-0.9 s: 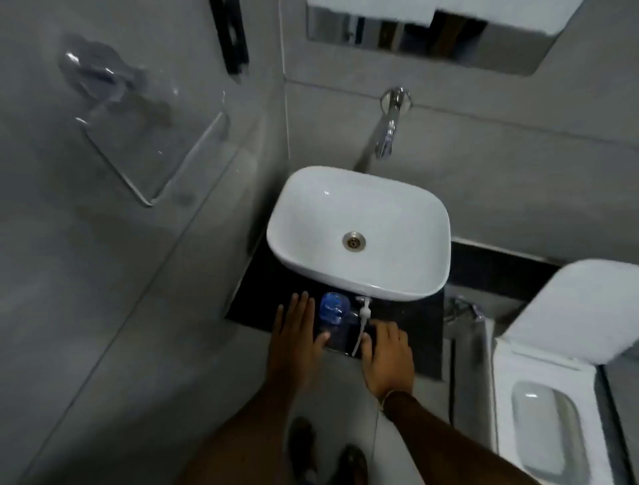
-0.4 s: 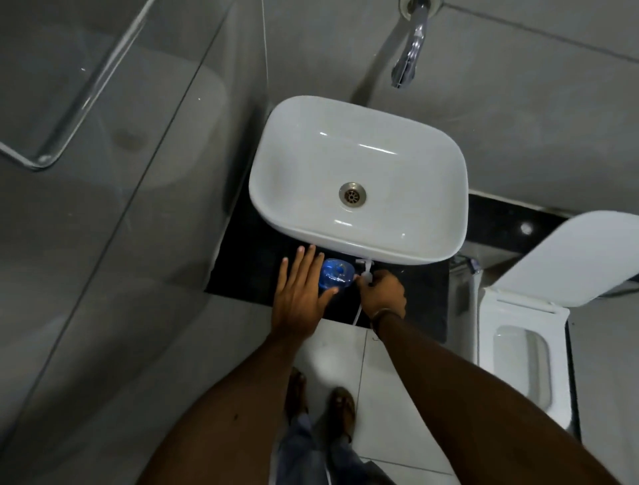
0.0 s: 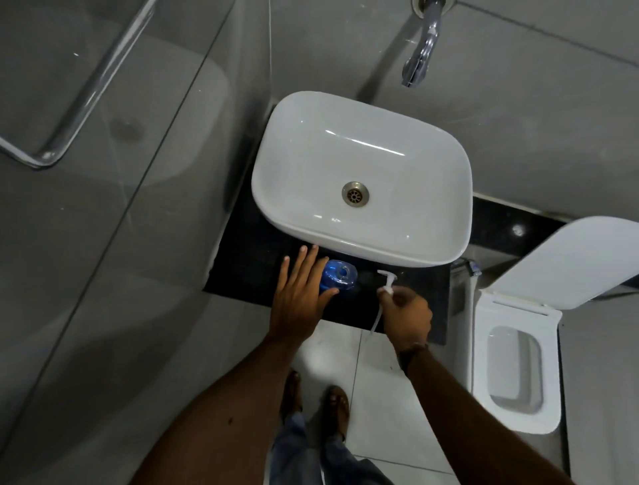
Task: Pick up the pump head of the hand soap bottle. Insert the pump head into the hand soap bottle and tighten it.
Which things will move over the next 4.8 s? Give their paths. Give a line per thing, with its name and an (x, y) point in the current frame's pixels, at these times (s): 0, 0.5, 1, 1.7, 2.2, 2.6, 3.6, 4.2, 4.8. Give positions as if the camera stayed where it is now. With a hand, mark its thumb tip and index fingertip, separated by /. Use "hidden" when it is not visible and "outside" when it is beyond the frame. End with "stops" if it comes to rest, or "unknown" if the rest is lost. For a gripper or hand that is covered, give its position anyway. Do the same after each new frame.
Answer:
white soap pump head: (387, 286) (390, 248) (378, 252) (344, 270) stops
right hand: (382, 290)/(383, 291) (383, 257)/(390, 246) (372, 261)/(378, 250) (338, 278)/(344, 266) (345, 279)/(342, 262) (338, 281)/(344, 264) (338, 291)/(348, 260) (340, 287)/(347, 264) (341, 282)/(343, 261)

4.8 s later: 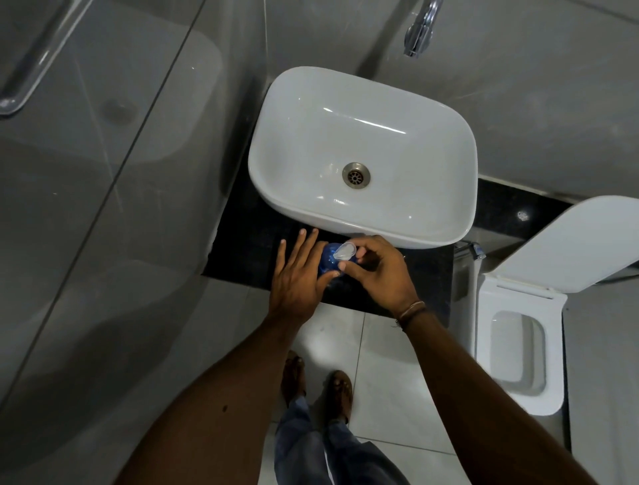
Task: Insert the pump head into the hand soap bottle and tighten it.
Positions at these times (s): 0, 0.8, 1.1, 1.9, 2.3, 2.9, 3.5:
white soap pump head: (344, 252) (345, 255) (346, 255) (346, 256) (345, 257) (295, 231) (258, 225)
blue hand soap bottle: (336, 259) (336, 259) (336, 259) (336, 259) (339, 263) (292, 240) (256, 233)
left hand: (334, 266)/(319, 241) (327, 268)/(320, 243) (332, 269)/(321, 243) (330, 268)/(320, 244) (334, 273)/(322, 245) (284, 253)/(272, 226) (248, 248)/(235, 226)
right hand: (342, 264)/(344, 242) (329, 267)/(360, 244) (330, 249)/(345, 249) (333, 264)/(348, 238) (347, 290)/(361, 256) (297, 259)/(307, 232) (264, 252)/(275, 229)

